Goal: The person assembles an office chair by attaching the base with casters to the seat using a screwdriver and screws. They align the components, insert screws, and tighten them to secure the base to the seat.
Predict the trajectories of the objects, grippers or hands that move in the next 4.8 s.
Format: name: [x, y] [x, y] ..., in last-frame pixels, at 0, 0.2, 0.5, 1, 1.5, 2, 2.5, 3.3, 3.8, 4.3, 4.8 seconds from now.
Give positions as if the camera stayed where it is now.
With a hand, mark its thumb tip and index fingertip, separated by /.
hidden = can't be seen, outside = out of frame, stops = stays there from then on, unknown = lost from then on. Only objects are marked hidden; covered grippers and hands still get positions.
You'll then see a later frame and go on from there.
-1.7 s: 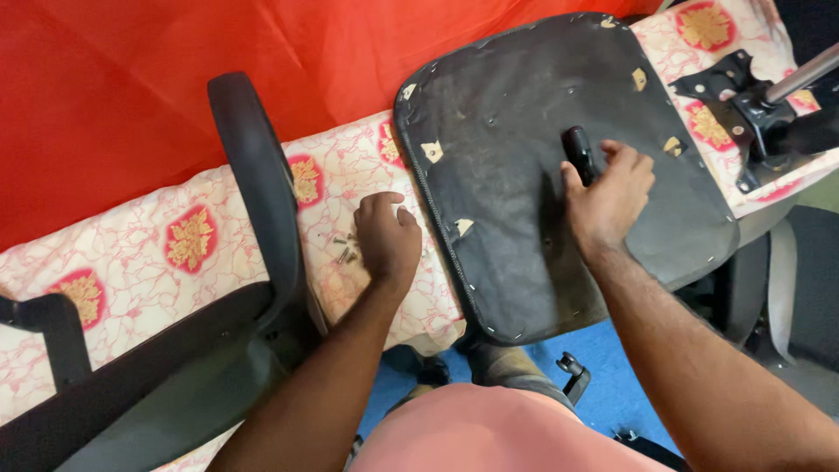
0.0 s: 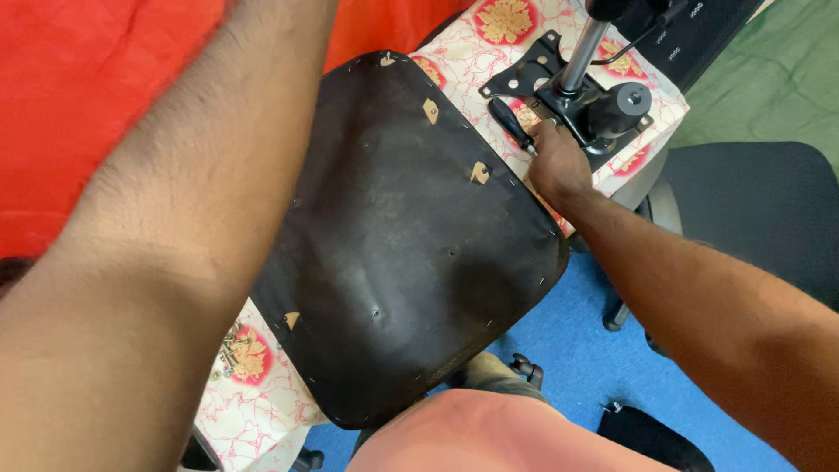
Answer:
black-handled screwdriver: [527, 142] [523, 142] [508, 138] [508, 138] [508, 138] hidden hidden hidden hidden hidden hidden
chair seat with attached wheeled base: [649, 448] [649, 448] [649, 448] [649, 448] [649, 448] [649, 448] [649, 448] outside outside outside outside
right hand: [537, 155]/[535, 134] [537, 156]/[529, 133] [577, 214]/[591, 200] outside outside outside outside/[588, 466] outside outside/[596, 465] outside outside

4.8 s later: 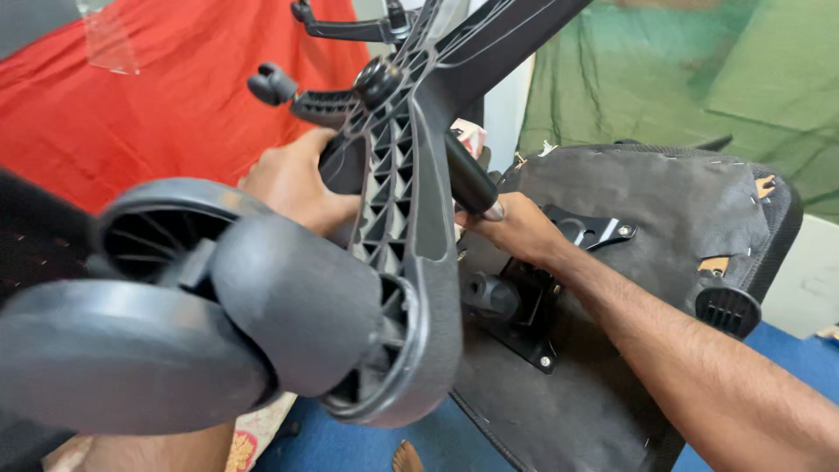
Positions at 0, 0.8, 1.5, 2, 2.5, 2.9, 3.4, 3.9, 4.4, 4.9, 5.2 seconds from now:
chair seat with attached wheeled base: [509, 226] [294, 43] [269, 22] [266, 31] [263, 90] [257, 97] [265, 100] [273, 93] [267, 97] stops
left hand: [362, 196]/[337, 142] outside outside outside unknown
right hand: [459, 220]/[476, 228] [268, 29]/[306, 43] [241, 54]/[257, 61] [240, 75]/[261, 75] [350, 134]/[359, 123] [390, 187]/[401, 165] [393, 173]/[422, 143] [357, 160]/[347, 135] [347, 154]/[341, 135] stops

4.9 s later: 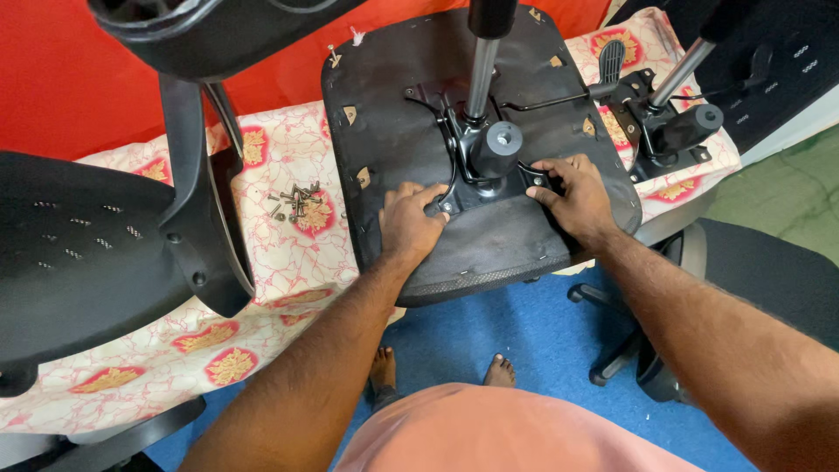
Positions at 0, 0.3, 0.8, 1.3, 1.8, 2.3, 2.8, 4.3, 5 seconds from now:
black-handled screwdriver: hidden hidden hidden hidden hidden hidden hidden [620, 134] [606, 97]
chair seat with attached wheeled base: [476, 105] [477, 104] [476, 101] [477, 99] [476, 98] [475, 96] [476, 100] [479, 87] [479, 87]
left hand: [448, 219]/[446, 187] [447, 217]/[445, 187] [446, 214]/[445, 187] [445, 217]/[442, 193] [445, 215]/[442, 191] [444, 215]/[440, 193] [442, 221]/[438, 198] outside [629, 75]/[607, 42]
right hand: [529, 195]/[535, 167] [530, 193]/[535, 165] [530, 194]/[539, 166] [531, 196]/[540, 167] [529, 193]/[541, 164] [531, 195]/[541, 167] [538, 202]/[542, 171] [623, 153]/[620, 160] [576, 168]/[574, 168]

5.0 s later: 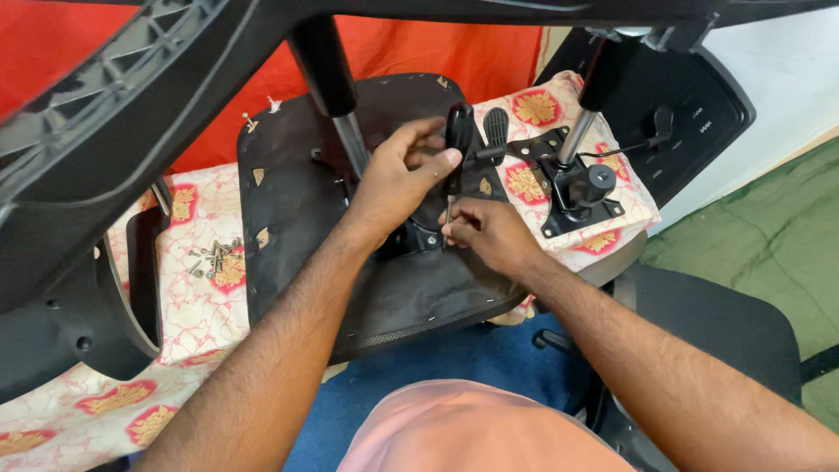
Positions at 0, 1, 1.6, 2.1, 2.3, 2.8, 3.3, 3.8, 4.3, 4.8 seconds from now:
black-handled screwdriver: [455, 168] [437, 173] [426, 172] [439, 181] [431, 183] [433, 180] [440, 182] [449, 187] [481, 191] [509, 230]
left hand: [452, 154]/[442, 121] [450, 181]/[445, 154] [442, 191]/[418, 161] [451, 203]/[441, 179] [449, 208]/[429, 176] [451, 207]/[426, 176] [457, 204]/[437, 181] [461, 204]/[433, 189] [429, 251]/[422, 233] [428, 247]/[422, 236]
right hand: [446, 229]/[447, 229] [441, 222]/[438, 214] [416, 173]/[411, 151] [436, 179]/[438, 165] [432, 179]/[425, 161] [436, 175]/[427, 159] [447, 172]/[439, 156] [451, 192]/[445, 172] [503, 184]/[515, 149] [551, 215]/[570, 216]

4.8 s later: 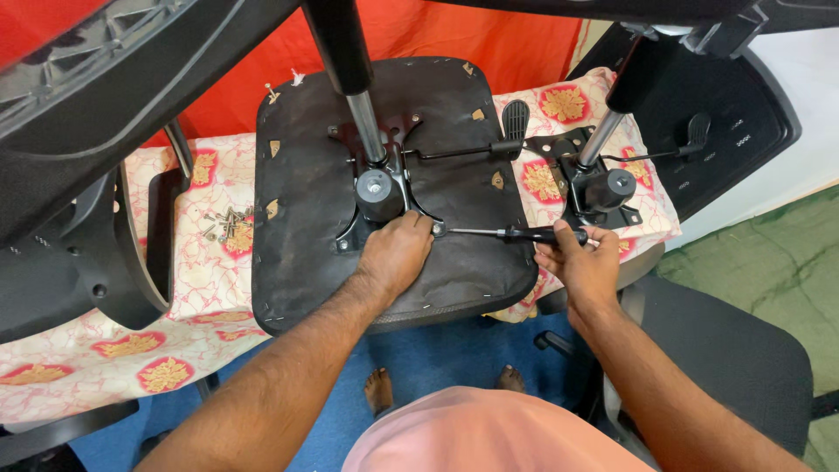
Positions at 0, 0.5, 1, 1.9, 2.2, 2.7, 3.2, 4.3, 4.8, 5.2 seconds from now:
black-handled screwdriver: [515, 233] [508, 232] [509, 237] [497, 216] [482, 206] [457, 186] [464, 179] [496, 216] [467, 159] [520, 239]
right hand: [560, 225]/[579, 228] [542, 236]/[549, 227] [538, 244]/[549, 229] [512, 220]/[530, 195] [492, 211]/[519, 173] [465, 184]/[469, 146] [475, 168]/[484, 132] [507, 220]/[499, 206] [488, 162]/[471, 148] [525, 259]/[526, 242]

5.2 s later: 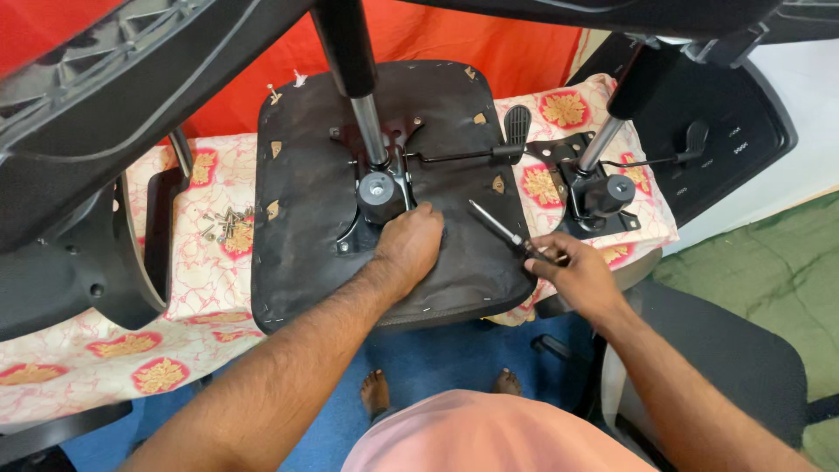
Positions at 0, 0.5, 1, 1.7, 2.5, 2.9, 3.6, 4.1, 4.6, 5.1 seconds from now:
black-handled screwdriver: [523, 245] [491, 279] stops
right hand: [528, 265]/[529, 248] [497, 288]/[492, 295] stops

